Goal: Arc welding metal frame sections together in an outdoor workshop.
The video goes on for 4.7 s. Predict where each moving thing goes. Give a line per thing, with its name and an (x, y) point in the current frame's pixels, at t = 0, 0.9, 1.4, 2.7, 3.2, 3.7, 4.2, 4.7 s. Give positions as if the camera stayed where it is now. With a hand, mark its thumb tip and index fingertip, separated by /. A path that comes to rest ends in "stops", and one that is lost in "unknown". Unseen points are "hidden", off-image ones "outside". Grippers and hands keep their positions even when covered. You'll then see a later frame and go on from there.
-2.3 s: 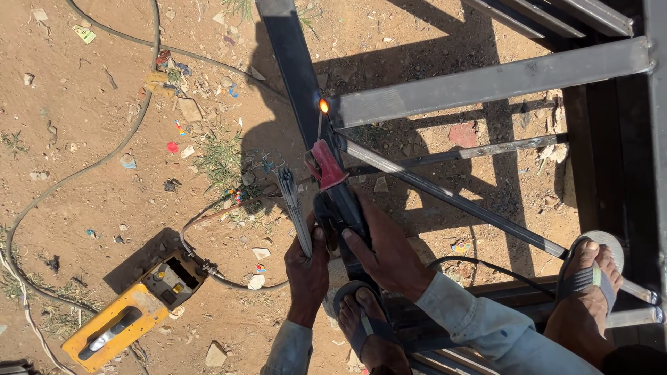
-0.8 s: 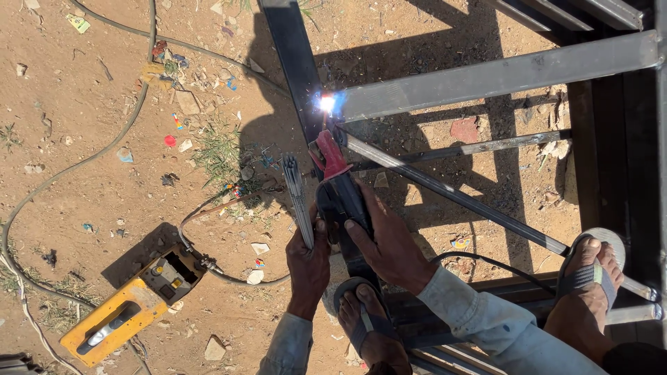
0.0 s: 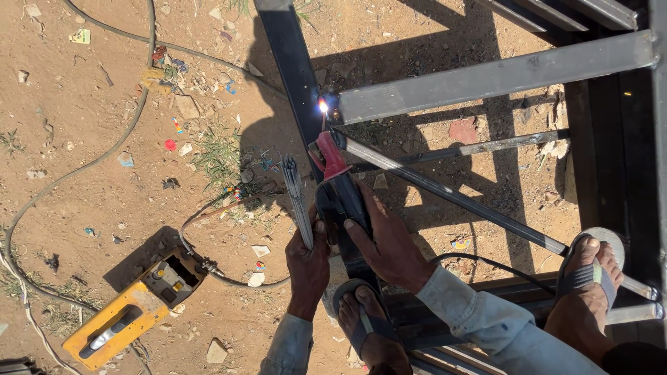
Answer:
red and black electrode holder: (339, 180) (364, 175) (370, 174) (369, 170) (378, 176) stops
bundle of welding rods: (298, 204) (324, 221) (334, 216) (335, 208) (341, 224) (340, 213) stops
short welding rod: (323, 122) (326, 119) (335, 122) (337, 118) (336, 120) (343, 118) stops
left hand: (322, 224)/(317, 203) (337, 239)/(337, 217) (343, 238)/(344, 217) (343, 233)/(342, 211) (342, 238)/(345, 223) (348, 236)/(349, 222) (348, 237)/(346, 216) (347, 236)/(346, 216)
right hand: (348, 223)/(360, 179) (373, 214)/(374, 176) (378, 211)/(380, 178) (379, 205)/(381, 173) (382, 208)/(383, 174) (384, 207)/(386, 175) (382, 208)/(383, 175) (382, 208)/(380, 179)

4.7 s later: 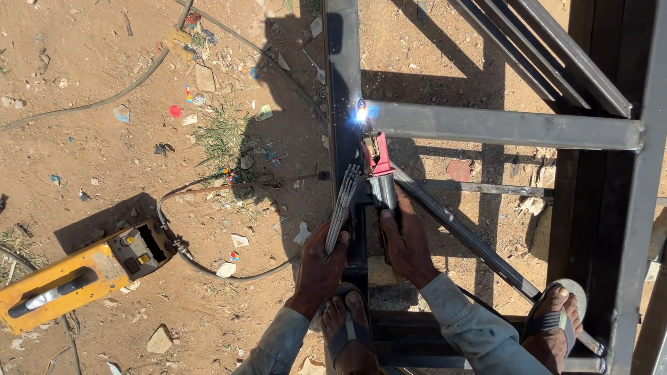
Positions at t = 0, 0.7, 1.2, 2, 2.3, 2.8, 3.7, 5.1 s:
right hand: (385, 211)/(385, 185) (383, 211)/(386, 183) (383, 212)/(388, 181) (377, 226)/(387, 191) (381, 222)/(389, 189) (380, 221)/(387, 189) (380, 225)/(390, 191) (378, 217)/(386, 186)

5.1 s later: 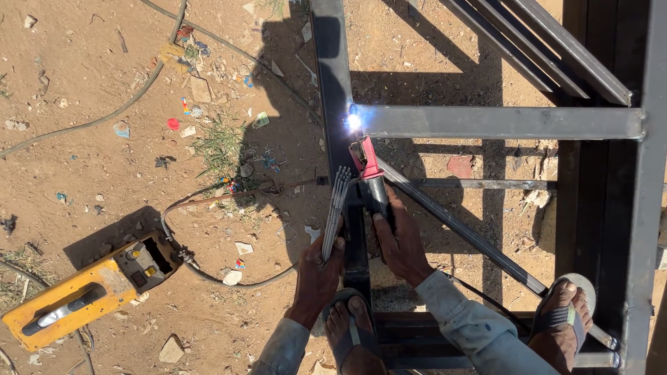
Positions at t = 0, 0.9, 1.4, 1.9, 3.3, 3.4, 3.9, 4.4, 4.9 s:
bundle of welding rods: (335, 213) (332, 216) (332, 214) (331, 214) (335, 217) (335, 217) (335, 215) (334, 215) (347, 228)

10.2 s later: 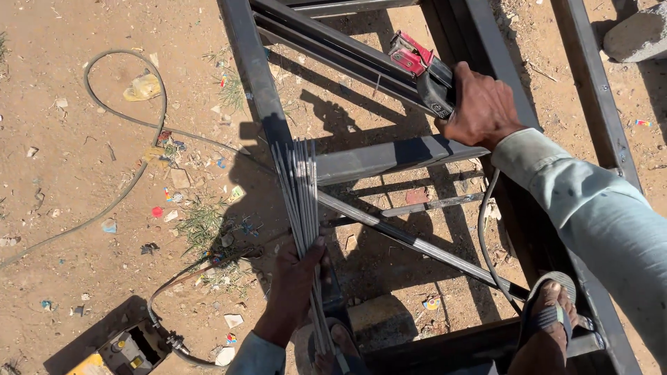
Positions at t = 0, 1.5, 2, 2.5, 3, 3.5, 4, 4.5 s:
red and black electrode holder: (429, 77) (391, 163) (399, 144) (466, 173) (387, 306) (388, 296) stops
bundle of welding rods: (304, 224) (290, 177) (205, 171) (202, 242) (346, 304) (342, 287) stops
long welding rod: hidden (325, 179) (304, 173) (395, 95) (346, 237) (348, 224) (343, 218) (340, 219)
left hand: (322, 237)/(329, 235) (297, 216)/(295, 222) (234, 200)/(237, 195) (264, 254)/(259, 242) (354, 325)/(357, 321) (355, 316)/(358, 309) (353, 319)/(357, 309) (354, 323)/(358, 310)
right hand: (448, 122)/(463, 81) (416, 207)/(395, 172) (415, 181)/(408, 161) (428, 233)/(434, 205) (376, 326)/(378, 287) (371, 327)/(377, 290) stops

